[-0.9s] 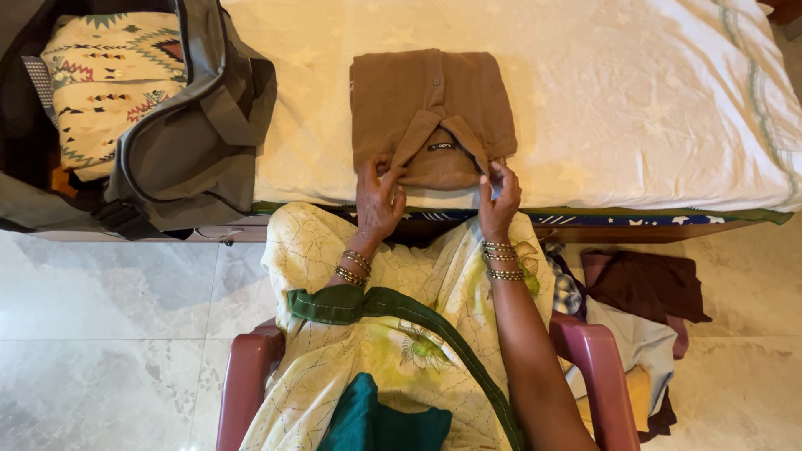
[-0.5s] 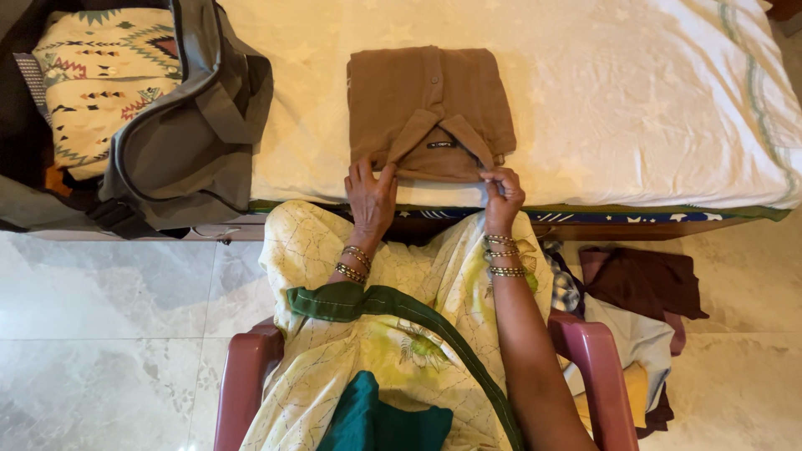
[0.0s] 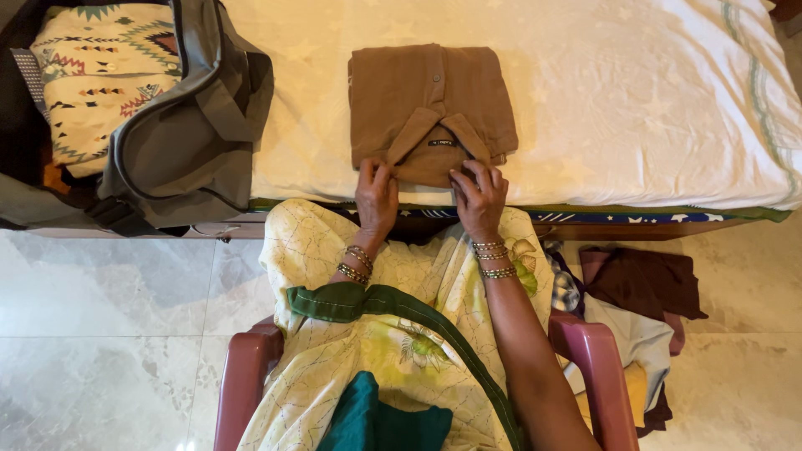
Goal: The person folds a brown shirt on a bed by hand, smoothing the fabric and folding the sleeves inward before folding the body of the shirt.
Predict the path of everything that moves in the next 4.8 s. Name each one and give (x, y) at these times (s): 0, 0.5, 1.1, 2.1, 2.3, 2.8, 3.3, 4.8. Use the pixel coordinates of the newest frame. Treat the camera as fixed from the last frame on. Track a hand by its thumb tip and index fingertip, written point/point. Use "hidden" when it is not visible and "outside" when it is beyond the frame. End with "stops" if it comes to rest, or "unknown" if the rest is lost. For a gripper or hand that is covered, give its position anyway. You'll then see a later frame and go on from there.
left hand: (392, 174)/(392, 171) (408, 181)/(391, 164) (411, 182)/(410, 170) (395, 161)/(403, 152) (391, 163)/(396, 156) (398, 170)/(381, 158) (456, 167)/(458, 148) (458, 171)/(452, 165)
right hand: (451, 182)/(455, 173) (441, 184)/(449, 170) (433, 183)/(441, 163) (438, 169)/(446, 154) (447, 165)/(453, 162) (476, 164)/(471, 160) (485, 151)/(493, 146) (488, 130)/(494, 122)

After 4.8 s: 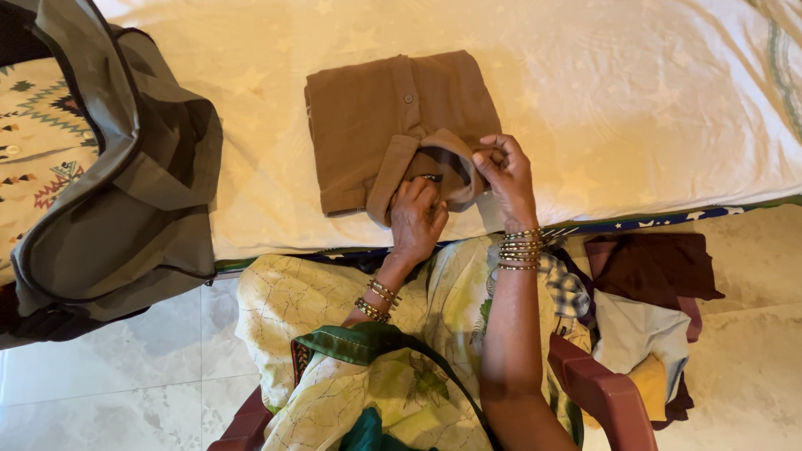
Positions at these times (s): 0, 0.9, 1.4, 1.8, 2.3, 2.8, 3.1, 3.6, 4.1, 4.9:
left hand: (444, 205)/(436, 200) (445, 199)/(441, 196) (454, 213)/(451, 205) (454, 220)/(459, 208) (452, 214)/(449, 203) (379, 209)/(381, 189) (386, 211)/(390, 185) (358, 196)/(342, 171) (335, 191)/(319, 190) (326, 199)/(317, 186)
right hand: (474, 154)/(481, 141) (485, 146)/(495, 140) (468, 144)/(468, 137) (463, 140)/(467, 135) (441, 156)/(444, 144) (457, 182)/(437, 162) (448, 179)/(438, 158) (500, 158)/(502, 138) (509, 157)/(517, 150) (504, 165)/(516, 165)

